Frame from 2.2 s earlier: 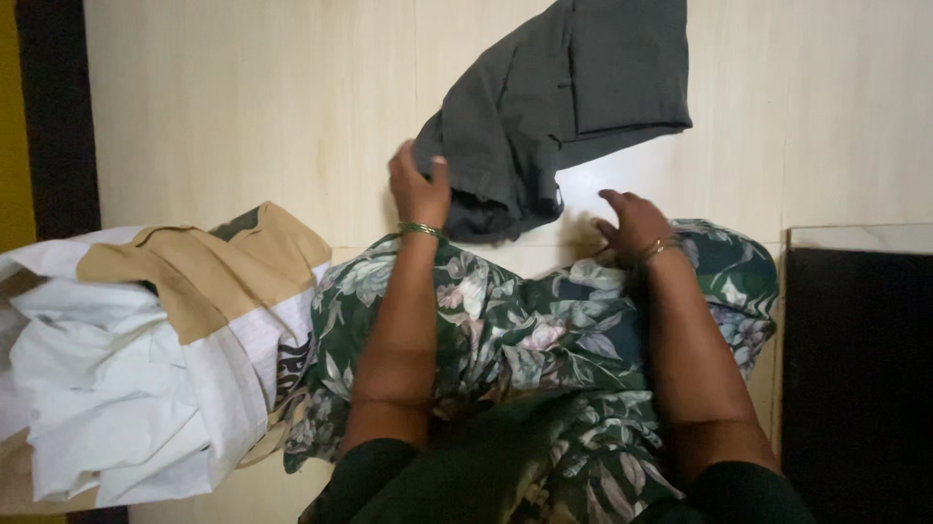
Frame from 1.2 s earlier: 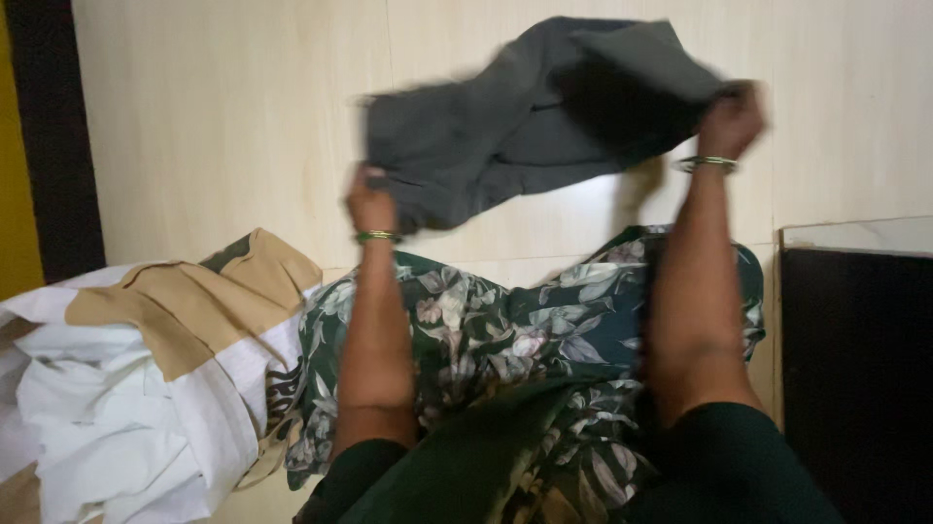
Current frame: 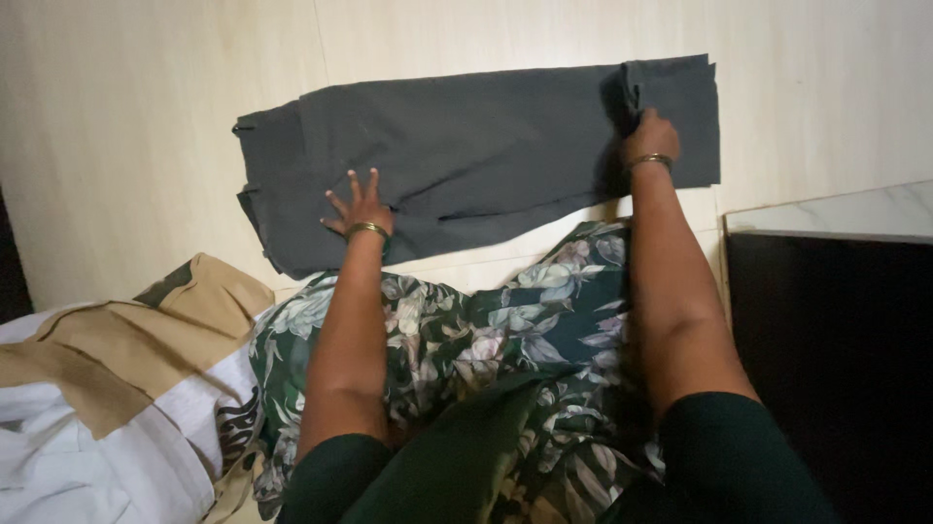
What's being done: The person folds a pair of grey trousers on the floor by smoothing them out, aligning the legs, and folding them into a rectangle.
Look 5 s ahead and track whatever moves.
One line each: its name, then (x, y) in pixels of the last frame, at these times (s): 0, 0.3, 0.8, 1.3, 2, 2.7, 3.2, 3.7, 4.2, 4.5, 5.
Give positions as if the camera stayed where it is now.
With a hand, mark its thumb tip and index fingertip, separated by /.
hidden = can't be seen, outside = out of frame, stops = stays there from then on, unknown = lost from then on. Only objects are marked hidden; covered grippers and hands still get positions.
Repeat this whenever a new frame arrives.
grey trousers: (488, 150) (499, 143) (510, 143) (508, 148) (509, 151) (515, 148) (503, 151) (493, 143) (484, 149) stops
left hand: (386, 210)/(371, 169) (344, 182)/(328, 145) (336, 180)/(295, 145) (436, 222)/(427, 189) (425, 217)/(417, 180) (423, 209)/(428, 193) (455, 193)/(447, 158) (421, 193)/(400, 159) (457, 193)/(434, 152) (483, 229)/(476, 179) (454, 206)/(442, 165)
right hand: (638, 132)/(644, 118) (721, 118)/(730, 97) (827, 136)/(859, 119) (627, 139)/(644, 104) (763, 170)/(810, 181) (831, 156)/(843, 152) (607, 113)/(624, 88) (614, 118)/(634, 85) (738, 124)/(791, 112) (740, 138)/(798, 137) (657, 137)/(696, 108)

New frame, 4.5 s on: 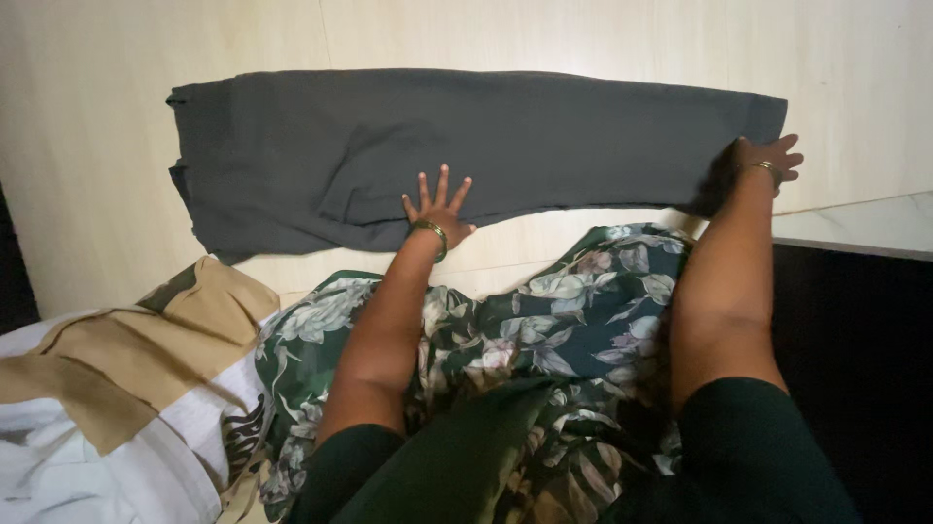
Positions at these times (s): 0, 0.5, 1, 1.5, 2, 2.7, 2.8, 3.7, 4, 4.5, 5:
grey trousers: (474, 148) (469, 149) (472, 166) (474, 167) (475, 150) (470, 71) (473, 72) (473, 150) (495, 148) stops
left hand: (474, 229)/(468, 178) (444, 206)/(433, 165) (292, 135)/(273, 74) (244, 158)/(238, 138) (297, 279)/(301, 251) (280, 171)/(282, 146) (276, 177)/(281, 149) (358, 256)/(344, 219) (360, 226)/(329, 195) (351, 213)/(310, 182) (405, 221)/(390, 176)
right hand: (737, 137)/(796, 135) (652, 136)/(692, 105) (658, 146)/(664, 106) (731, 145)/(725, 128) (654, 224)/(656, 175) (645, 104)/(650, 58) (654, 100)/(654, 63) (681, 196)/(688, 180) (642, 174)/(654, 140) (740, 129)/(775, 110) (792, 90)/(792, 83)

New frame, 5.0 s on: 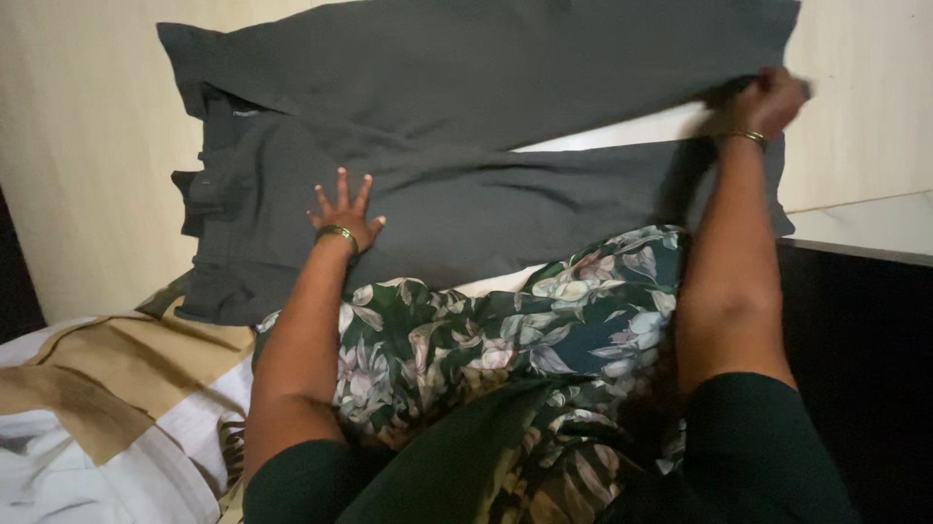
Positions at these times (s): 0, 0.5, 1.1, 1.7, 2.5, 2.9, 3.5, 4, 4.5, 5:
grey trousers: (474, 150) (475, 145) (476, 146) (480, 148) (478, 135) (478, 123) (481, 116) (480, 120) (474, 128) (480, 122)
left hand: (384, 221)/(368, 176) (386, 226)/(370, 178) (388, 227)/(367, 177) (390, 219)/(369, 170) (359, 183)/(342, 144) (372, 179)/(353, 144) (349, 199)/(320, 166) (385, 254)/(359, 217) (439, 239)/(411, 199) (439, 239)/(409, 199)
right hand: (760, 85)/(759, 78) (677, 88)/(697, 71) (549, 122)/(556, 84) (657, 98)/(682, 68) (512, 167)/(517, 126) (525, 140)/(533, 98) (672, 127)/(690, 119) (551, 189)/(559, 153) (630, 122)/(655, 94) (694, 103)/(709, 82)

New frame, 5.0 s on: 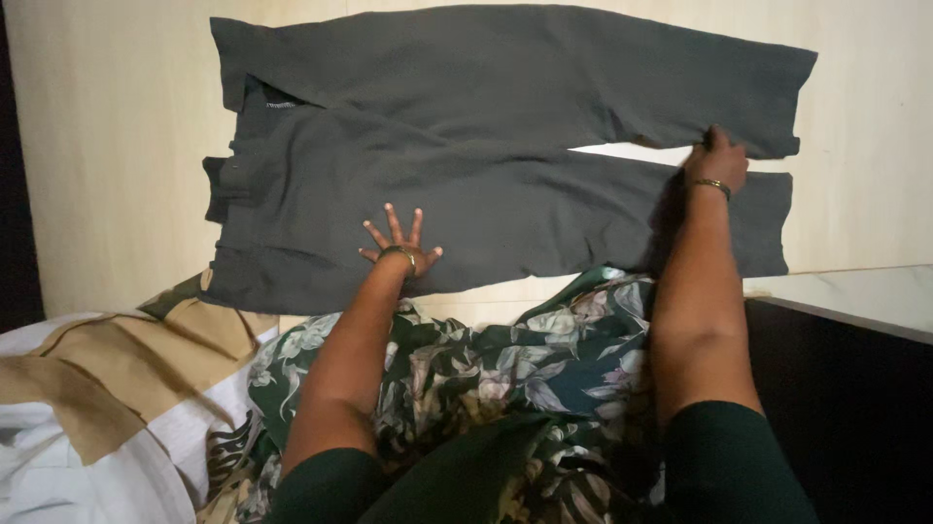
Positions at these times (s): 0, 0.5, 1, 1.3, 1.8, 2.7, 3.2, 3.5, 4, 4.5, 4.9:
grey trousers: (493, 146) (516, 155) (504, 152) (511, 154) (503, 145) (497, 121) (502, 115) (501, 118) (511, 124) stops
left hand: (443, 253)/(418, 213) (442, 252)/(417, 211) (442, 250)/(417, 209) (440, 251)/(416, 211) (440, 243)/(417, 202) (423, 184)/(402, 150) (414, 218)/(391, 179) (450, 262)/(448, 230) (461, 261)/(452, 238) (466, 256)/(443, 218) (467, 257)/(442, 220)
right hand: (697, 146)/(712, 128) (737, 132)/(743, 135) (590, 121)/(605, 89) (641, 126)/(665, 96) (674, 147)/(695, 135) (560, 159)/(575, 127) (713, 167)/(740, 162) (702, 173)/(714, 173) (692, 199)/(721, 181) (529, 211)/(531, 174) (634, 167)/(657, 136)

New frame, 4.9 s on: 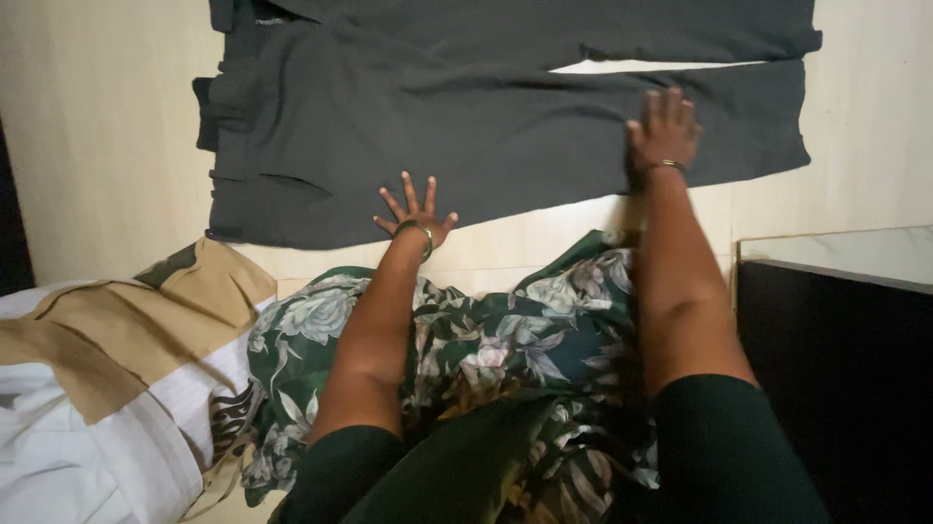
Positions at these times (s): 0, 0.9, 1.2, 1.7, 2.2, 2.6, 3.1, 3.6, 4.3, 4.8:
right hand: (631, 123)/(656, 90) (789, 152)/(809, 151) (815, 143)/(826, 143) (810, 146)/(831, 145) (576, 138)/(598, 100) (641, 110)/(660, 79) (535, 155)/(539, 119) (633, 117)/(650, 88) (548, 162)/(549, 128) (650, 109)/(675, 80)

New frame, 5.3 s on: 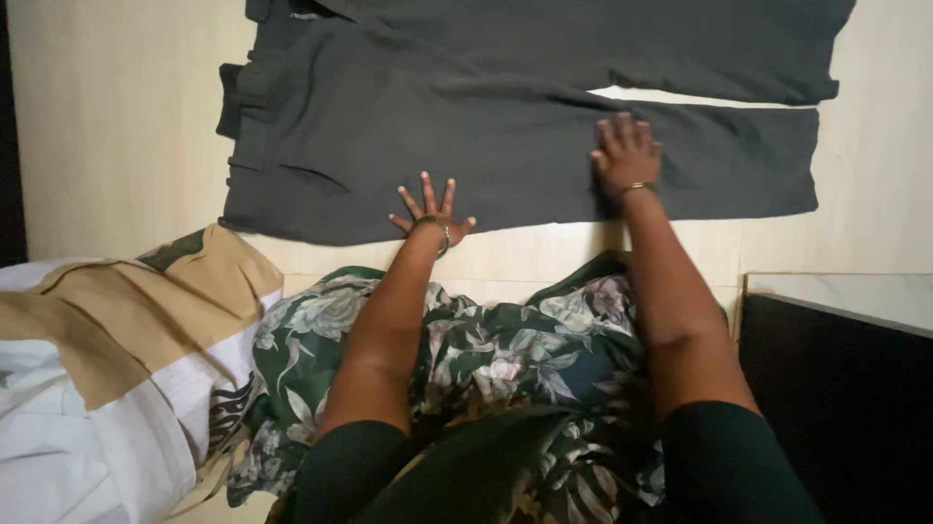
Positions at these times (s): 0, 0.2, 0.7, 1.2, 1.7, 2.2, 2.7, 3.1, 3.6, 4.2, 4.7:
grey trousers: (525, 82) (527, 81) (527, 86) (525, 82) (526, 79) (525, 91) (517, 107) (499, 135) stops
left hand: (476, 222)/(450, 180) (477, 221)/(451, 180) (478, 225)/(454, 184) (477, 223)/(451, 182) (475, 220)/(448, 180) (478, 221)/(457, 178) (467, 244)/(442, 215) (490, 265)/(470, 231) (561, 366)/(560, 334) (592, 396)/(599, 345) (551, 318)/(560, 328)
right hand: (595, 153)/(607, 120) (672, 146)/(695, 124) (555, 174)/(555, 140) (760, 153)/(793, 149) (749, 146)/(791, 148) (553, 209)/(559, 179) (557, 234)/(569, 205) (564, 299)/(570, 268) (817, 454)/(836, 423) (699, 337)/(703, 295) (609, 273)/(608, 242)

